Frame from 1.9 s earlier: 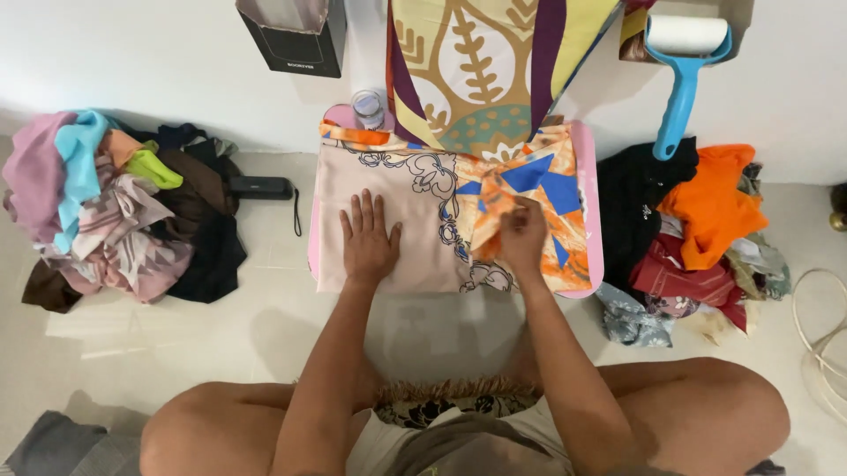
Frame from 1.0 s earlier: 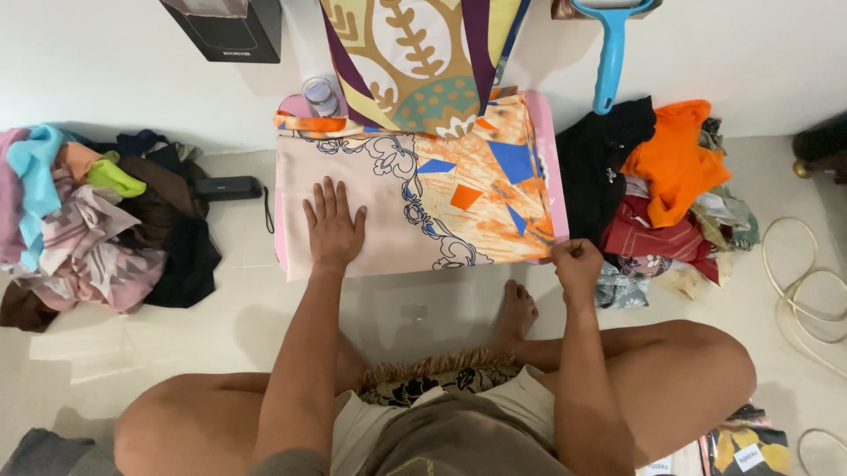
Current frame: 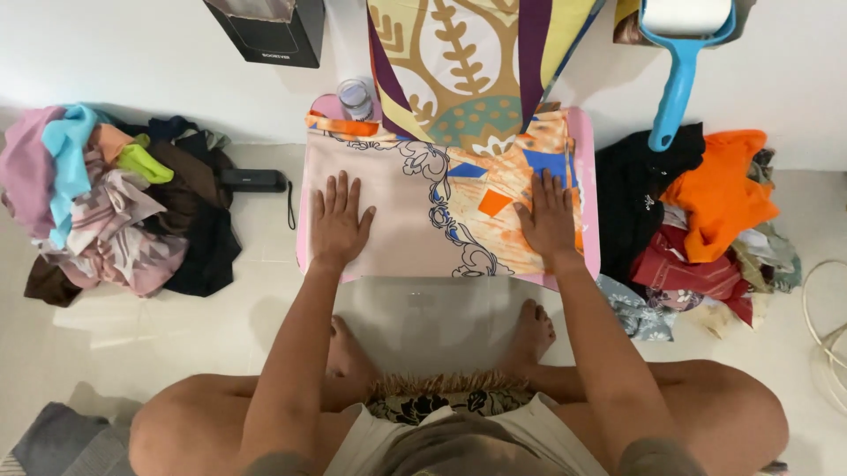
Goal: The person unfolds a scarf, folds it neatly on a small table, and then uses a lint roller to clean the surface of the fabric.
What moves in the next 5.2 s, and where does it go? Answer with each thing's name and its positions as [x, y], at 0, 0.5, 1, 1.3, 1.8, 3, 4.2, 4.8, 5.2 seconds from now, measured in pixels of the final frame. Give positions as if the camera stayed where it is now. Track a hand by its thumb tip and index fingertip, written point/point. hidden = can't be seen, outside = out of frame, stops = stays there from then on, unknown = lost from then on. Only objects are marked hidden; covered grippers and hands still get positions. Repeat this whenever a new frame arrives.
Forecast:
beige and orange patterned scarf: [441, 204] [444, 199] [446, 202] [450, 204] [451, 225] [445, 189] [436, 194] [437, 202] [436, 204]
left hand: [374, 208]/[356, 180] [371, 212]/[352, 186] [371, 229]/[345, 198] [355, 287]/[355, 236] [328, 301]/[351, 266] [312, 193]/[313, 196] [322, 225]/[294, 195] [307, 258]/[296, 212] [306, 252]/[290, 215]
right hand: [515, 205]/[535, 175] [489, 213]/[509, 176] [516, 253]/[538, 198] [535, 280]/[536, 228] [556, 284]/[540, 259] [566, 189]/[572, 171] [520, 234]/[535, 189] [530, 258]/[525, 245] [544, 230]/[539, 211]

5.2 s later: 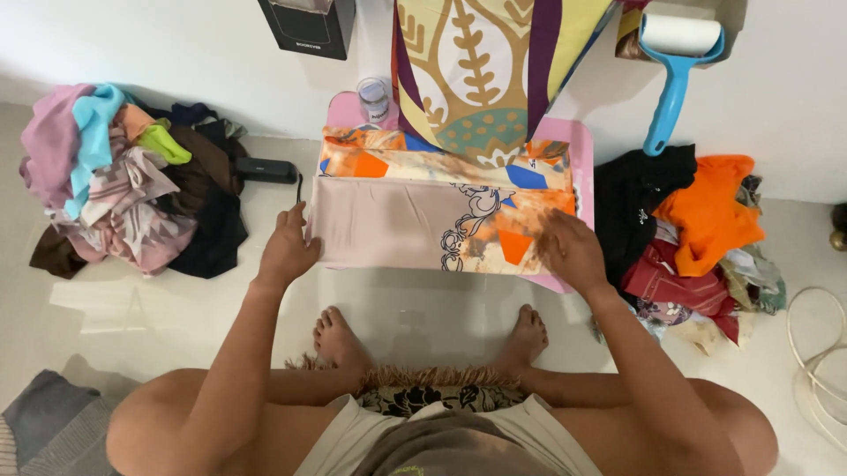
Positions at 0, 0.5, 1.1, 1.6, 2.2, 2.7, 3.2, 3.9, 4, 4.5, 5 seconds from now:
blue lint roller: [678, 67] [678, 67] [678, 67] [678, 67] [678, 67] [678, 67] [678, 67] [678, 67] [678, 67] [678, 67] [693, 56]
left hand: [314, 243]/[301, 206] [329, 194]/[319, 170] [311, 220]/[314, 215] [322, 199]/[323, 194] [319, 189]/[321, 188] [380, 222]/[370, 199] [372, 222]/[353, 193] [366, 218]/[344, 190] [366, 217]/[343, 189] [365, 229]/[339, 196] [358, 220]/[339, 194]
right hand: [551, 238]/[547, 219] [553, 205]/[552, 193] [590, 240]/[593, 228] [574, 209]/[582, 204] [565, 208]/[572, 200] [511, 226]/[523, 200] [495, 229]/[508, 198] [463, 230]/[467, 194] [500, 227]/[508, 192] [670, 180]/[680, 169] [686, 94]/[711, 72]

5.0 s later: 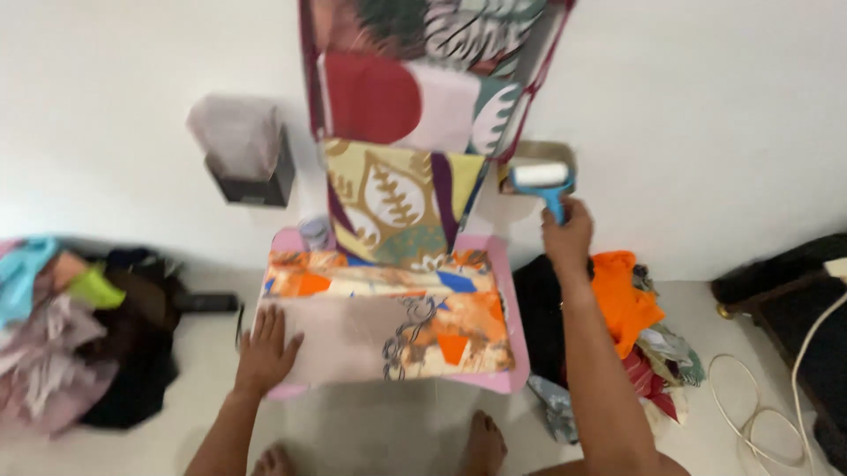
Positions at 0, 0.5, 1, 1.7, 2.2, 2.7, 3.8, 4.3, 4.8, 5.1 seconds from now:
beige and orange patterned scarf: [386, 317] [383, 308] [368, 305] [381, 307] [363, 304] [369, 299] [376, 295] [383, 304] stops
blue lint roller: [547, 190] [387, 279] [392, 308] [318, 344] [446, 342] [287, 350] [314, 302] [472, 301] [340, 324] [393, 328]
left hand: [299, 336]/[279, 312] [283, 340]/[276, 310] [273, 348]/[272, 310] [266, 361]/[252, 343] [255, 363]/[248, 354] [256, 371]/[258, 368] [279, 323]/[273, 301] [283, 332]/[272, 308] stops
right hand: [549, 214]/[562, 199] [414, 293]/[406, 271] [416, 312]/[405, 298] [347, 348]/[332, 332] [465, 347]/[456, 330] [303, 363]/[300, 346] [340, 304]/[332, 291] [494, 306]/[488, 294] [365, 329]/[355, 314] [416, 336]/[406, 320]

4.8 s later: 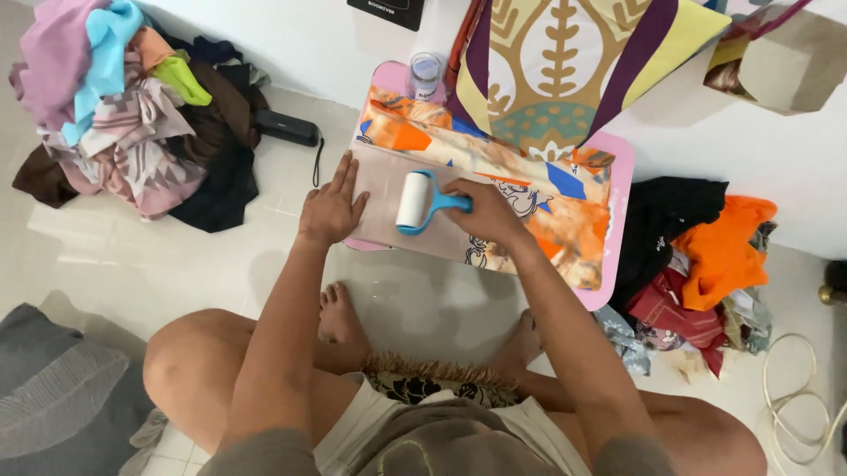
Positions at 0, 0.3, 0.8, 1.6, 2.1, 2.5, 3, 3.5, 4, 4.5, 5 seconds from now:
blue lint roller: [431, 201] [485, 222] [544, 238] [590, 229] [578, 205] [482, 220] [583, 254] [395, 203] [373, 146] [378, 206] [382, 138]
left hand: [365, 193]/[354, 163] [365, 193]/[355, 163] [368, 193]/[356, 163] [373, 189]/[370, 160] [391, 186]/[383, 162] [389, 192]/[379, 164] [387, 186]/[374, 157] [360, 208]/[355, 198] [362, 211]/[359, 203] [356, 207]/[358, 198] [347, 203]/[344, 187]
right hand: [455, 215]/[447, 194] [507, 237]/[500, 217] [566, 255]/[561, 235] [589, 250]/[600, 244] [570, 221]/[583, 222] [498, 234]/[500, 214] [595, 265]/[599, 254] [405, 213]/[400, 191] [371, 151]/[379, 138] [375, 210]/[380, 199] [384, 144]/[391, 128]

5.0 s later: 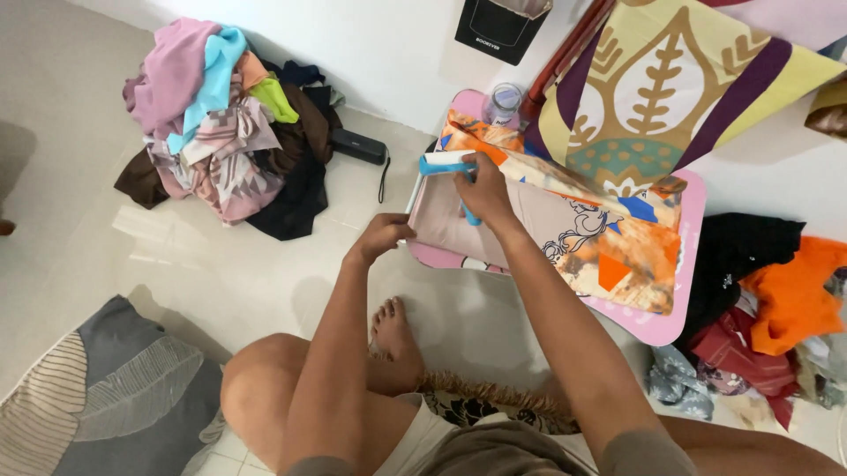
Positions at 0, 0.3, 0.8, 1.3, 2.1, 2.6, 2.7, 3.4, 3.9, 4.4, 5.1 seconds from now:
beige and orange patterned scarf: [553, 217] [559, 225] [546, 226] [545, 223] [546, 222] [549, 221] [548, 220] [542, 227] [541, 225] [536, 226] [544, 228]
blue lint roller: [454, 172] [489, 192] [582, 221] [593, 236] [653, 283] [476, 243] [508, 252] [592, 254] [667, 270] [643, 328] [628, 305]
left hand: [412, 231]/[408, 214] [432, 204]/[441, 183] [448, 218]/[440, 188] [446, 217]/[439, 188] [444, 215]/[438, 187] [436, 216]/[432, 189] [436, 217]/[431, 190] [432, 222]/[429, 193] stops
right hand: [456, 178]/[463, 163] [504, 201]/[499, 184] [606, 231]/[598, 213] [614, 249]/[609, 228] [672, 297]/[667, 278] [496, 256]/[489, 238] [530, 266]/[524, 247] [611, 268]/[609, 248] [684, 281]/[683, 264] [650, 347]/[648, 326] [635, 326]/[629, 306]

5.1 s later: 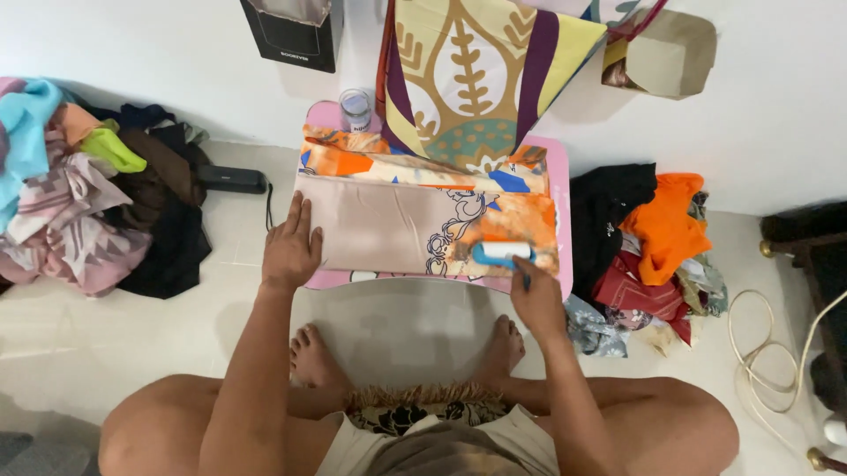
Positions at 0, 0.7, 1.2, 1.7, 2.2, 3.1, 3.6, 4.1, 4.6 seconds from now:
blue lint roller: [508, 259] [478, 242] [449, 202] [413, 237] [377, 252] [338, 215] [314, 241] [305, 174] [346, 233]
left hand: [317, 233]/[307, 204] [319, 234]/[309, 204] [320, 235]/[309, 206] [320, 235]/[309, 207] [320, 235]/[310, 207] [316, 256]/[309, 232] [299, 257]/[303, 246] [297, 256]/[302, 245] [312, 227]/[308, 200]
right hand: [517, 276]/[511, 260] [480, 256]/[479, 241] [452, 207]/[453, 199] [412, 245]/[415, 235] [379, 257]/[383, 247] [336, 224]/[343, 219] [311, 246]/[319, 241] [311, 181]/[317, 169] [367, 237]/[360, 226]

